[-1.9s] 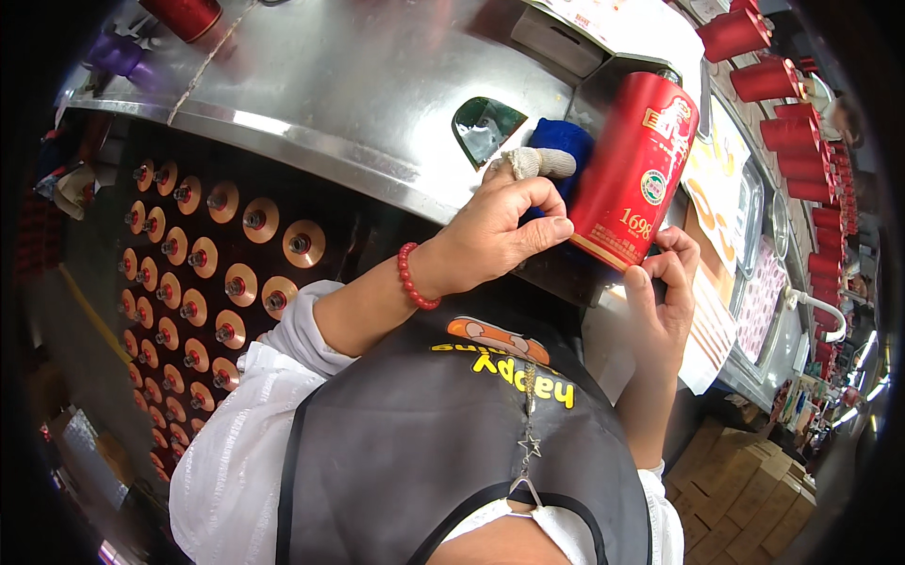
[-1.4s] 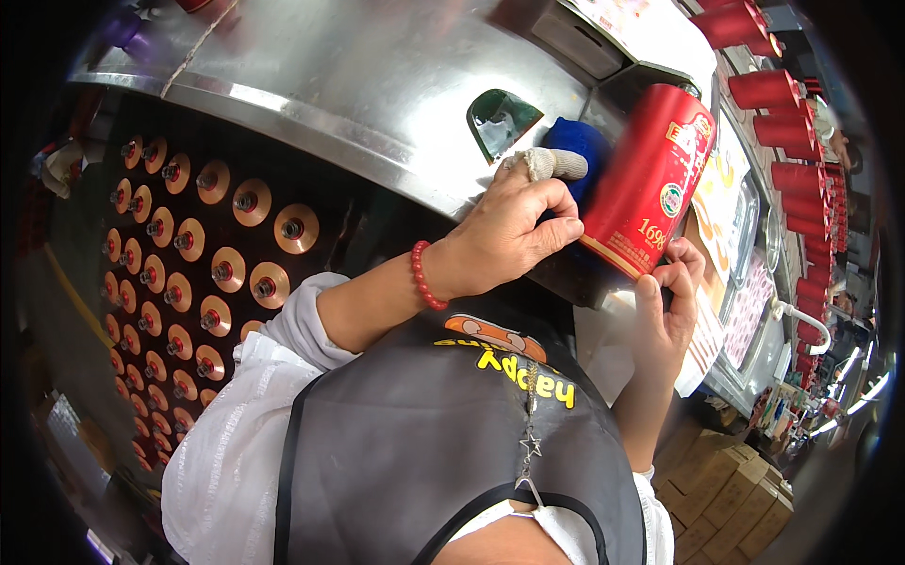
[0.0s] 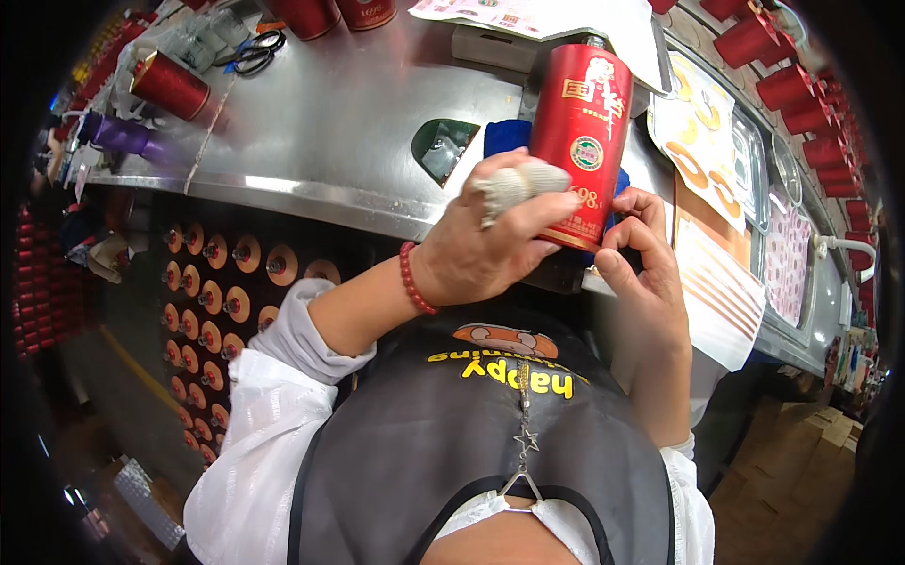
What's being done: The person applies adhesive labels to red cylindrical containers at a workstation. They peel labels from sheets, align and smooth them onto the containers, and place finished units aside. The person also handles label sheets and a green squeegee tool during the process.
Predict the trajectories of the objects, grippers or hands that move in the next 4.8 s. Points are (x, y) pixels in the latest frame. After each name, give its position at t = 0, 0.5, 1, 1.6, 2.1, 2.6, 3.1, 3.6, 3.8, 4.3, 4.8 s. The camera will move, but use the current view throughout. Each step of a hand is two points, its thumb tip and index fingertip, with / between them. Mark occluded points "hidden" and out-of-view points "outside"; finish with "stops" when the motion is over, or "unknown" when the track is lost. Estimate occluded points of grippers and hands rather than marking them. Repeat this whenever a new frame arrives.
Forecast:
thin gold label strip: (574, 243) (594, 253) (596, 251) (586, 246) (585, 245) (589, 245) (588, 245) (590, 246) (581, 244) (575, 243) (568, 242)
left hand: (546, 240)/(578, 220) (534, 263)/(557, 274) (548, 262)/(578, 259) (535, 254)/(553, 264) (534, 253)/(556, 266) (531, 257)/(549, 267) (532, 256)/(556, 267) (540, 258)/(567, 261) (529, 253)/(550, 267) (562, 251)/(596, 235) (560, 226)/(550, 150)
right hand: (597, 256)/(607, 255) (620, 268)/(628, 274) (617, 260)/(623, 266) (617, 256)/(623, 263) (612, 252)/(620, 262) (613, 254)/(623, 263) (610, 253)/(618, 261) (605, 254)/(613, 259) (603, 255)/(611, 258) (606, 258)/(612, 241) (580, 265)/(597, 214)

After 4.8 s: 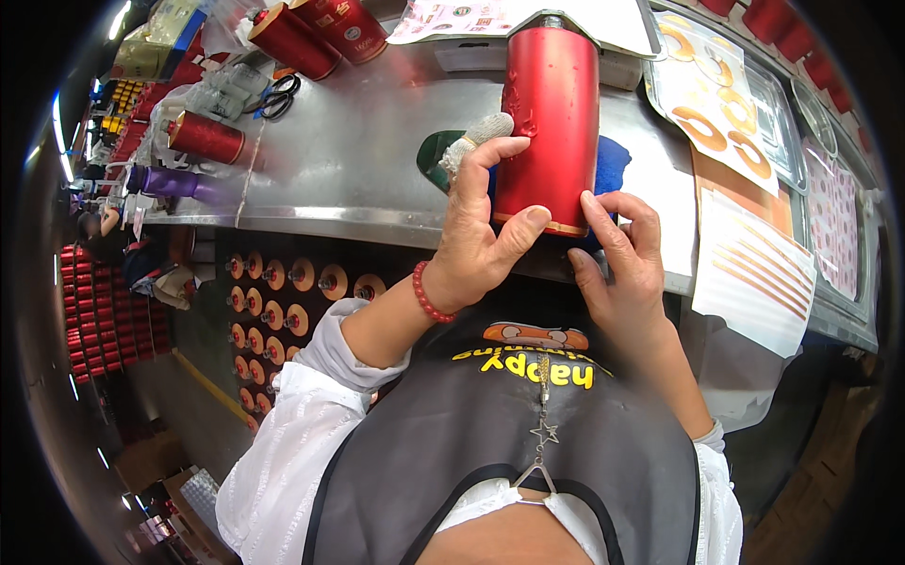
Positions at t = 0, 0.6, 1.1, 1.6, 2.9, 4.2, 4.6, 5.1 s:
thin gold label strip: (554, 229) (564, 232) (537, 232) (563, 231) (573, 233) (549, 223) (550, 222) (574, 222)
left hand: (543, 215)/(520, 141) (550, 214)/(525, 131) (554, 251)/(536, 146) (538, 217)/(516, 132) (554, 218)/(521, 121) (551, 233)/(520, 144) (548, 230)/(519, 139) (569, 233)/(563, 150)
right hand: (587, 252)/(584, 196) (579, 257)/(584, 199) (580, 257)/(584, 196) (583, 255)/(586, 195) (581, 254)/(586, 194) (591, 210)/(593, 194) (596, 216)/(596, 200) (601, 220)/(600, 205)

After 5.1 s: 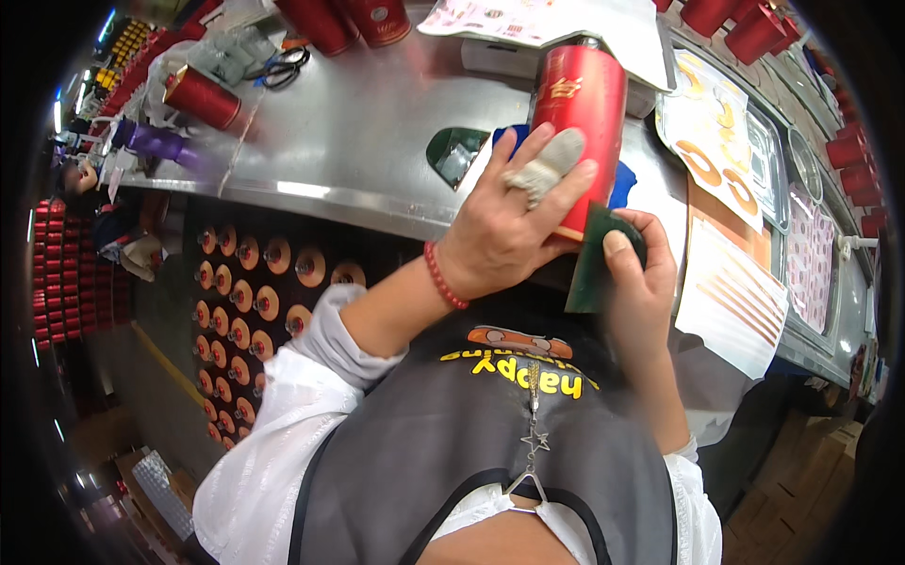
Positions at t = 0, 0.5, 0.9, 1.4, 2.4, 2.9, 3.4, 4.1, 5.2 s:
red bottle with gold lettering: (577, 138) (560, 141) (567, 144) (564, 161) (183, 164) (176, 139) stops
thin gold label strip: (567, 233) (532, 230) (550, 231) (571, 257) (212, 175) (208, 151) (208, 151) hidden hidden
green squeegee: (601, 257) (595, 261) (603, 279) hidden hidden hidden hidden hidden hidden
plain red bottle: hidden hidden hidden hidden outside outside outside (408, 131) hidden
left hand: (574, 243)/(587, 163) (545, 235)/(526, 154) (532, 226)/(513, 142) (553, 39)/(564, 54) (140, 139)/(136, 156) (426, 184)/(434, 142) (407, 97)/(377, 53) (356, 155)/(345, 78) unknown
right hand: (608, 234)/(607, 219) (604, 238)/(602, 224) (627, 247)/(625, 223) (581, 254)/(607, 192) outside outside unknown

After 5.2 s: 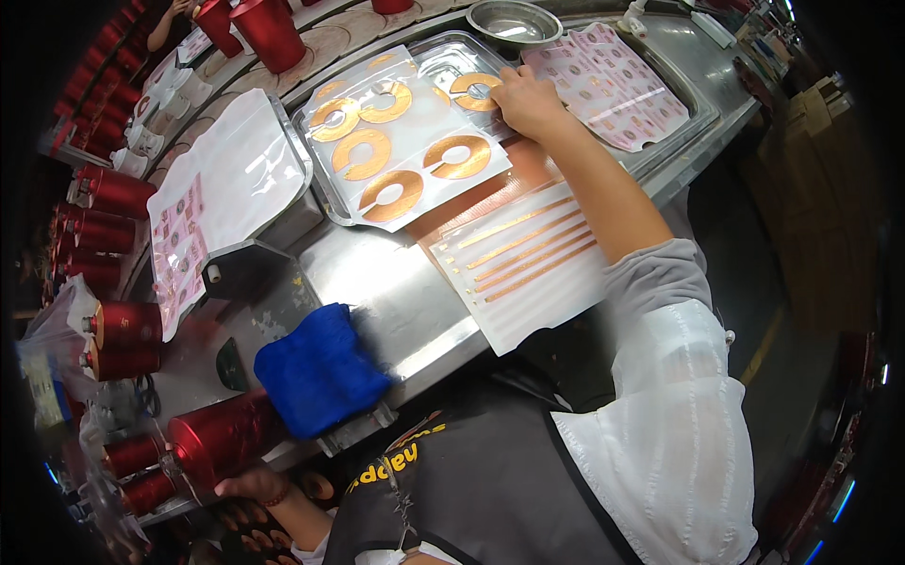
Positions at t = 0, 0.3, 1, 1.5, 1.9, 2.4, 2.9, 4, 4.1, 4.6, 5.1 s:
gold ring decal: (475, 92) (491, 88) (505, 91) (505, 93) (505, 93) (505, 93) (505, 93) hidden hidden hidden hidden
mostly empty white sheet with pink labels: (219, 191) (219, 191) (219, 191) (219, 191) (219, 191) (219, 191) (219, 191) (210, 205) (211, 209) (192, 200) (205, 221)
full sheet of pink labels: (608, 88) (608, 88) (608, 88) (608, 88) (592, 90) (594, 99) (598, 100) (589, 95) stops
right hand: (507, 102)/(502, 102) (522, 96)/(518, 96) (530, 73)/(533, 64) (648, 148)/(633, 153) (620, 65)/(605, 54) (607, 66)/(595, 59) (611, 62)/(600, 50) (345, 178)/(321, 163) (334, 171)/(316, 164) (279, 109)/(282, 119) (265, 126)/(299, 133)

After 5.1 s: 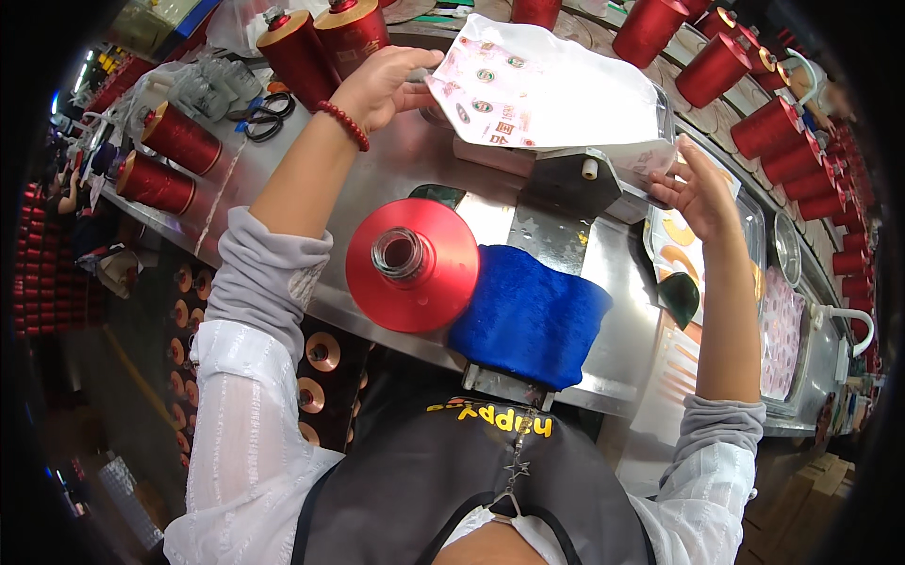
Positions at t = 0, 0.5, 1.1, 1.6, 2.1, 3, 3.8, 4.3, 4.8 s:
mostly empty white sheet with pink labels: (544, 92) (536, 94) (491, 108) (297, 149) (295, 226) (311, 231) (304, 238) (296, 242) (401, 194)
rectangular metal tray: (566, 124) (566, 124) (566, 124) (566, 124) (566, 124) (563, 85) (563, 59) (549, 100) (553, 103)
left hand: (439, 52)/(446, 59) (441, 80)/(462, 71) (371, 76)/(407, 63) (178, 196)/(203, 179) (180, 252)/(182, 237) (235, 234)/(240, 218) (250, 245)/(256, 228) (256, 236)/(263, 214) (266, 415)/(241, 386)
right hand: (683, 134)/(666, 152) (692, 119)/(678, 119) (724, 101)/(702, 91) (440, 16)/(415, 29) (672, 156)/(684, 169) (686, 129)/(682, 122) (707, 82)/(700, 75) (666, 163)/(665, 168) (759, 254)/(752, 244)

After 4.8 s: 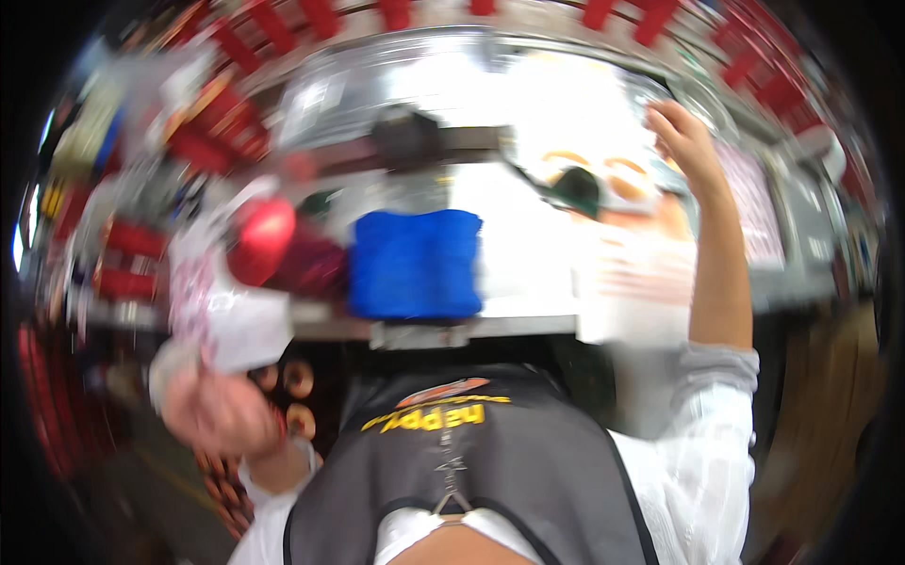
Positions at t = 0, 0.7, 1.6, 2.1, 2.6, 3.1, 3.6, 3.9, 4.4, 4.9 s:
full sheet of pink labels: (754, 205) (754, 205) (754, 205) (739, 202) (748, 197) (785, 213) (640, 125) (527, 91) (381, 80) (396, 78)
left hand: (197, 389)/(177, 368) (380, 378)/(373, 371) (423, 342)/(431, 326) (443, 320)/(457, 304) (467, 322)/(482, 307) (469, 339)/(490, 329) (442, 361)/(452, 353) (400, 384)/(403, 368) (370, 375)/(369, 366) (372, 369)/(376, 359)
right hand: (650, 113)/(643, 110) (788, 239)/(785, 240) (786, 240)/(789, 242) (771, 252)/(777, 257) (788, 221)/(788, 224) (830, 178)/(827, 183) unknown

